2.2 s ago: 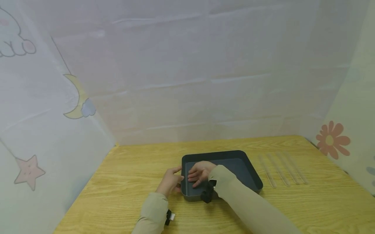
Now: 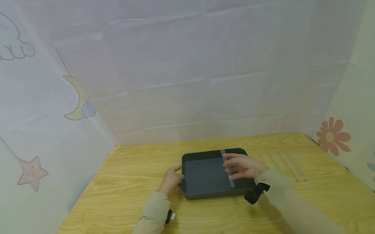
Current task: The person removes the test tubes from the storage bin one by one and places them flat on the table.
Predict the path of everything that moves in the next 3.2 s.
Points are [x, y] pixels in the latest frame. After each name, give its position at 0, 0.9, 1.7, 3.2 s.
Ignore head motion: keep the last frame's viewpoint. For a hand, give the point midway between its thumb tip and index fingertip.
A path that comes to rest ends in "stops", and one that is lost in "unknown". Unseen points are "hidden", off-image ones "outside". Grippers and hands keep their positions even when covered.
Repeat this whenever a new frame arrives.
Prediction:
clear glass test tube: [227, 169] [249, 168] [259, 168] [290, 171]
right hand: [229, 159] [251, 157] [262, 158] [293, 163]

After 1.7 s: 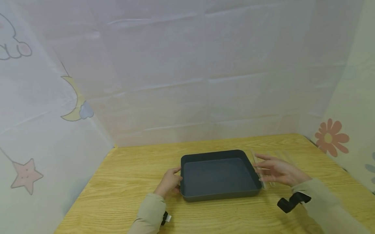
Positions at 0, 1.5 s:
clear glass test tube: [258, 170] [289, 173]
right hand: [262, 160] [292, 165]

